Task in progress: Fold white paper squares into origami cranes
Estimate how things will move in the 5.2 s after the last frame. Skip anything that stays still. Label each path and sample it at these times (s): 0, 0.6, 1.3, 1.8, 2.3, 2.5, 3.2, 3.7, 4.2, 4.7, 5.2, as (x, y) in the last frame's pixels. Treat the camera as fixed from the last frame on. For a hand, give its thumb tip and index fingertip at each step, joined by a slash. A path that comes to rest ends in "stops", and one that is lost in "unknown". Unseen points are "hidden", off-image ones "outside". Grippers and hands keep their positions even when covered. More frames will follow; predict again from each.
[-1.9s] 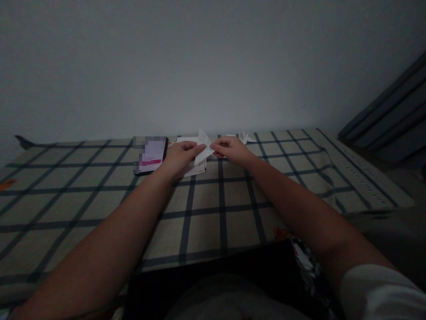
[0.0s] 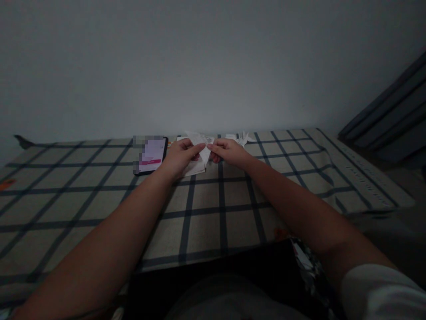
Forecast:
left hand: (207, 146)/(203, 148) (206, 144)/(201, 151) (209, 151)/(207, 151) (209, 149)/(203, 158) (210, 153)/(208, 158) (210, 150)/(208, 155) (207, 146)/(203, 157) (208, 145)/(209, 151) (209, 146)/(209, 148) (211, 149)/(209, 142) (210, 147)/(209, 143)
right hand: (205, 147)/(211, 156) (203, 159)/(211, 165) (205, 149)/(211, 156) (209, 144)/(215, 152) (208, 152)/(215, 155) (207, 149)/(216, 153) (213, 142)/(216, 143) (207, 148)/(209, 141) (206, 151)/(208, 140) (209, 151)/(206, 140) (217, 144)/(216, 149)

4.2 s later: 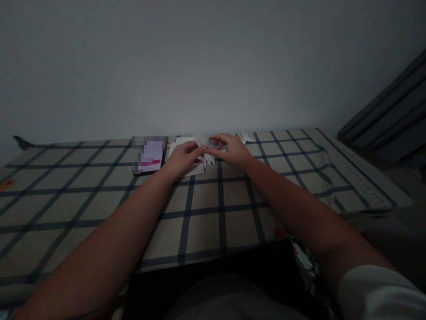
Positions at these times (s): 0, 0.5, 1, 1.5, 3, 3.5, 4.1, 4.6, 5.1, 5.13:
partly folded white paper: (205, 148) (206, 147) (209, 146) (207, 147) (200, 139) (203, 136) (195, 139) (196, 144) (201, 147) (201, 147)
left hand: (209, 147)/(209, 148) (210, 149)/(209, 142) (209, 147)/(208, 144) (203, 146)/(205, 142) (189, 135)/(193, 137) (195, 138)/(202, 135) (200, 141)/(198, 136) (204, 146)/(200, 141) (207, 150)/(204, 145) (207, 150)/(204, 145)
right hand: (206, 152)/(208, 141) (208, 151)/(205, 141) (217, 145)/(216, 150) (217, 141)/(218, 148) (211, 148)/(211, 143) (215, 134)/(218, 143) (212, 146)/(208, 146) (213, 138)/(213, 143) (210, 146)/(211, 149) (210, 147)/(211, 149)

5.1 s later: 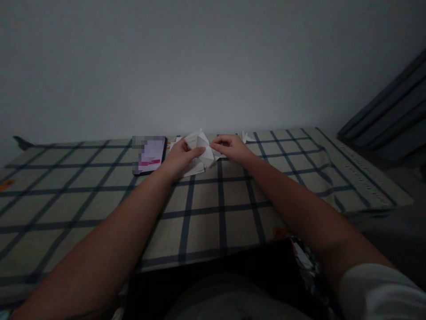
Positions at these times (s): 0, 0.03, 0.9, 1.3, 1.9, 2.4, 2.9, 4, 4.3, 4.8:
partly folded white paper: (201, 147) (201, 147) (203, 146) (207, 145) (209, 150) (212, 148) (211, 149) (210, 155) (208, 157) (204, 151)
left hand: (207, 150)/(204, 145) (207, 150)/(204, 145) (205, 146)/(203, 143) (207, 147)/(205, 142) (211, 151)/(210, 149) (211, 150)/(210, 151) (210, 151)/(208, 152) (210, 151)/(210, 157) (209, 152)/(208, 158) (204, 144)/(204, 148)
right hand: (210, 146)/(211, 149) (210, 146)/(211, 148) (213, 146)/(215, 148) (214, 144)/(216, 146) (208, 146)/(210, 146) (210, 140)/(213, 142) (211, 141)/(212, 142) (212, 137)/(214, 141) (211, 138)/(214, 142) (210, 139)/(213, 146)

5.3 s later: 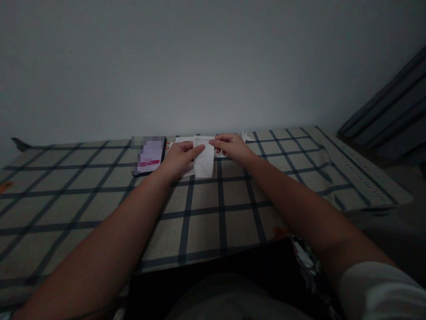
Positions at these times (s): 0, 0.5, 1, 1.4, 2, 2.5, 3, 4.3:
partly folded white paper: (204, 156) (205, 157) (207, 151) (200, 144) (200, 139) (198, 140) (195, 138) (198, 131)
left hand: (207, 147)/(205, 152) (207, 147)/(205, 152) (208, 149)/(206, 154) (200, 141)/(197, 148) (202, 141)/(199, 149) (197, 137)/(195, 145) (198, 140)/(195, 144) (204, 145)/(201, 150)

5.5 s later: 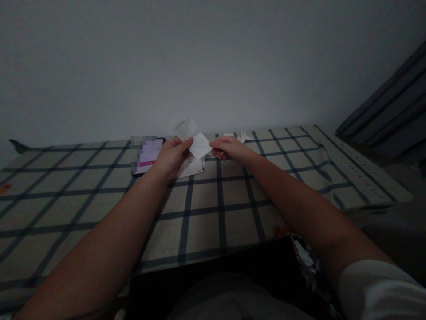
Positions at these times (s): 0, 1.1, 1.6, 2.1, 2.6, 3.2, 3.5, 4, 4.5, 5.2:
partly folded white paper: (195, 140) (206, 155) (206, 156) (206, 156) (204, 156) (204, 151) (205, 150) (205, 145) (207, 143) (207, 147)
left hand: (196, 139)/(194, 141) (207, 150)/(205, 154) (207, 151)/(204, 154) (203, 143)/(200, 150) (198, 139)/(197, 137) (198, 140)/(197, 144) (202, 144)/(202, 147) (202, 143)/(202, 145) (204, 146)/(204, 145) (200, 145)/(202, 145)
right hand: (208, 143)/(212, 151) (211, 142)/(212, 148) (211, 143)/(211, 148) (209, 144)/(211, 149) (209, 144)/(210, 149) (209, 146)/(209, 149) (210, 144)/(211, 146) (210, 144)/(210, 144) (212, 141)/(213, 141) (213, 142)/(210, 138)

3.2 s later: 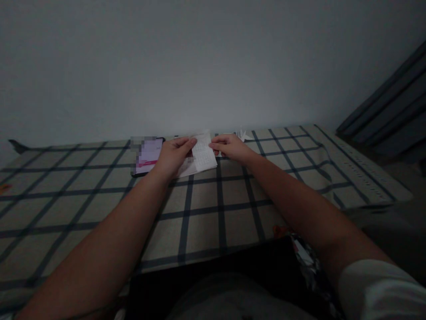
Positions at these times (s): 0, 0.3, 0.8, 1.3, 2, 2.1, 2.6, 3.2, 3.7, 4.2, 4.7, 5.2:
partly folded white paper: (204, 151) (205, 149) (205, 145) (207, 142) (207, 147) (208, 150) (206, 149) (208, 152) (208, 156) (210, 151) (211, 147) (212, 156)
left hand: (198, 140)/(197, 144) (202, 143)/(202, 147) (202, 143)/(202, 145) (204, 146)/(204, 145) (200, 145)/(202, 145) (199, 145)/(204, 144) (200, 143)/(202, 146) (205, 146)/(203, 148) (204, 147)/(203, 152) (206, 146)/(204, 155) (205, 147)/(207, 152) (206, 153)/(207, 158)
right hand: (209, 146)/(209, 149) (210, 143)/(211, 146) (210, 144)/(210, 144) (212, 141)/(213, 141) (213, 141)/(210, 138) (215, 141)/(210, 140) (214, 138)/(207, 137) (209, 145)/(211, 148) (206, 148)/(211, 150) (207, 142)/(214, 144) (210, 137)/(217, 140) (207, 148)/(211, 149)

